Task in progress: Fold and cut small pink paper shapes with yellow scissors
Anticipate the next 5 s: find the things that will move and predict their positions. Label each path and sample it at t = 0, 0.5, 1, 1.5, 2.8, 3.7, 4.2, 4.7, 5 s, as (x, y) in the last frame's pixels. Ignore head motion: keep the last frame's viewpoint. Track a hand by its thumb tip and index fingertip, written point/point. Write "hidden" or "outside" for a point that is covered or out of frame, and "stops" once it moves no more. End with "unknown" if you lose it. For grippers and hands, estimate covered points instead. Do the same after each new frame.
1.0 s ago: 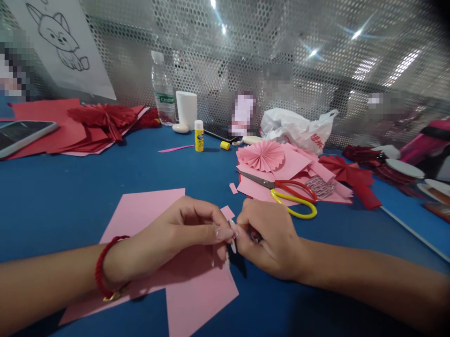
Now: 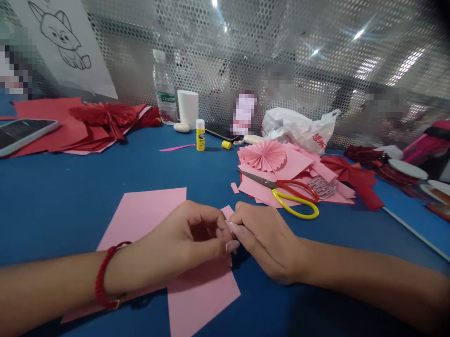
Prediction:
scissors with yellow and red handles: (276, 186) (276, 186) (276, 186) (276, 186) (276, 186) (273, 192) (295, 195) (361, 206) (287, 280)
tiny folded pink paper shape: (230, 229) (228, 231) (225, 235) (224, 241) (226, 226) (215, 198) (207, 216) (208, 201) (221, 219)
left hand: (240, 245)/(229, 253) (241, 242)/(239, 251) (234, 245)/(221, 251) (230, 245)/(212, 257) (241, 237)/(216, 255) (220, 199)/(216, 210) (225, 219)/(206, 236) (220, 202)/(218, 230) (230, 233)/(232, 255)
right hand: (235, 228)/(234, 240) (233, 232)/(233, 243) (231, 241)/(238, 254) (227, 242)/(231, 249) (224, 222)/(226, 231) (282, 203)/(290, 197) (273, 227)/(267, 214) (298, 198)/(273, 214) (265, 236)/(258, 264)

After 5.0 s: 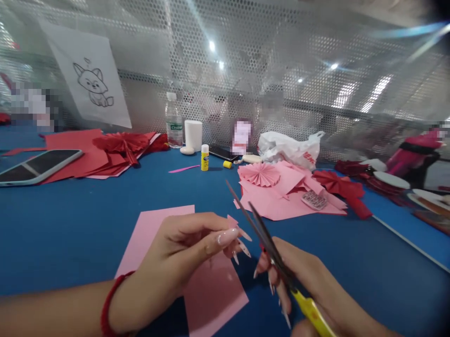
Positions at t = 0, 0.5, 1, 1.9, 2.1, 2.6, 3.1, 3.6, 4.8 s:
scissors with yellow and red handles: (285, 274) (277, 274) (275, 275) (277, 276) (280, 276) (284, 273) (279, 276) (282, 278) (269, 189)
tiny folded pink paper shape: (232, 224) (235, 232) (237, 235) (238, 238) (240, 239) (242, 237) (240, 239) (240, 241) (232, 225)
left hand: (239, 234)/(242, 248) (240, 243)/(245, 253) (242, 249)/(245, 263) (243, 251)/(249, 264) (242, 248)/(252, 261) (239, 241)/(248, 261) (245, 249)/(247, 261) (243, 248)/(244, 266) (233, 226)/(236, 241)
right hand: (266, 242)/(263, 270) outside/(266, 300) (262, 323)/(265, 303) (265, 326)/(287, 320) outside/(300, 322) (283, 329)/(288, 323) outside (274, 336)/outside (275, 192)/(278, 191)

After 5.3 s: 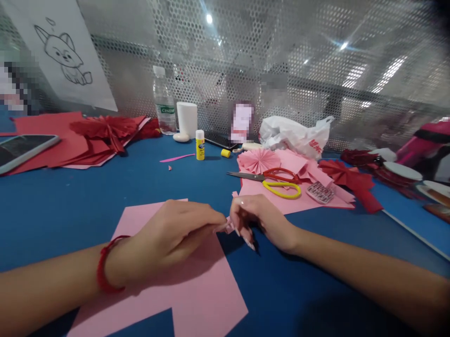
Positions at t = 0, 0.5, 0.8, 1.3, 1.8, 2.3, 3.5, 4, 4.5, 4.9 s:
tiny folded pink paper shape: (228, 224) (232, 235) (233, 235) (234, 233) (234, 231) (228, 231) (223, 207) (192, 173) (187, 185) (187, 185)
left hand: (216, 223)/(227, 230) (209, 248)/(224, 243) (213, 250)/(222, 242) (215, 247)/(222, 240) (214, 243)/(224, 241) (233, 235)/(221, 253) (226, 206)/(212, 229) (195, 165)/(192, 177) (192, 169)/(188, 157) (187, 165)/(194, 153)
right hand: (235, 199)/(237, 229) (233, 233)/(240, 240) (232, 241)/(238, 239) (234, 244)/(237, 238) (232, 243)/(234, 238) (224, 238)/(229, 237) (235, 195)/(225, 212) (234, 193)/(225, 210) (240, 194)/(242, 192) (238, 194)/(240, 192)

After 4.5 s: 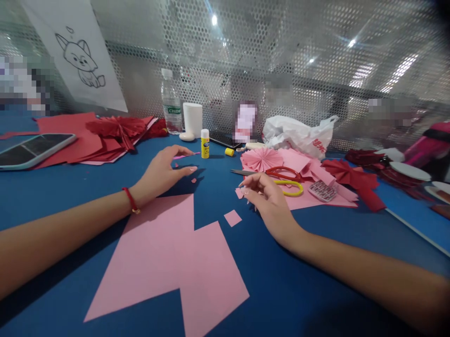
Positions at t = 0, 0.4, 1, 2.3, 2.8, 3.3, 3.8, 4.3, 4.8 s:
small pink paper square: (233, 218) (233, 218) (233, 218) (218, 211) (220, 207) (226, 208) (225, 206) (225, 204) (227, 207)
left hand: (197, 166)/(193, 155) (193, 162)/(199, 151) (192, 161)/(192, 147) (239, 222)/(226, 232) (231, 223)/(214, 230) (227, 217)/(220, 225) (227, 211)/(221, 215) (227, 200)/(220, 215) (226, 199)/(216, 218)
right hand: (243, 189)/(244, 187) (241, 189)/(242, 187) (231, 210)/(231, 203) (225, 207)/(233, 205) (222, 205)/(231, 211) (225, 209)/(225, 208) (226, 206)/(223, 209) (226, 205)/(228, 205) (227, 202)/(231, 195)

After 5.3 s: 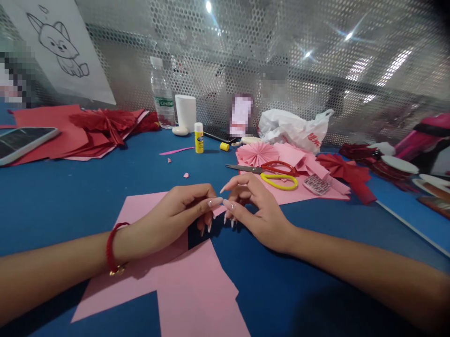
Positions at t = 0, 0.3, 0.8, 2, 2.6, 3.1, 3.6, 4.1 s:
small pink paper square: (219, 209) (218, 211) (211, 232) (218, 199) (217, 200) (216, 203) (218, 205) (217, 199)
left hand: (224, 199)/(213, 219) (223, 195)/(208, 217) (225, 211)/(206, 228) (221, 198)/(221, 204) (219, 198)/(222, 198) (217, 197)/(218, 193) (219, 201)/(221, 196) (221, 197)/(219, 188)
right hand: (225, 204)/(226, 192) (228, 212)/(231, 208) (225, 237)/(222, 235) (222, 201)/(224, 202) (220, 207)/(222, 207) (220, 208)/(221, 205) (218, 213)/(217, 212) (220, 202)/(223, 204)

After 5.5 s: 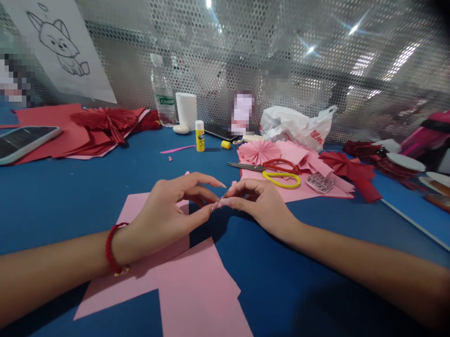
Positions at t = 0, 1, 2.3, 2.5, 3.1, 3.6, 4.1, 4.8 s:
small pink paper square: (220, 201) (220, 204) (221, 218) stops
left hand: (214, 205)/(223, 189) (226, 206)/(219, 193) (224, 222)/(223, 204) (228, 215)/(224, 202) (227, 217)/(227, 203) (226, 218)/(225, 201) (227, 218)/(225, 201) (229, 214)/(223, 183)
right hand: (220, 201)/(225, 202) (220, 201)/(220, 202) (222, 205)/(229, 220) (220, 201)/(233, 219) (219, 193)/(231, 217) (219, 202)/(232, 218) (220, 206)/(228, 216) (222, 203)/(228, 216)

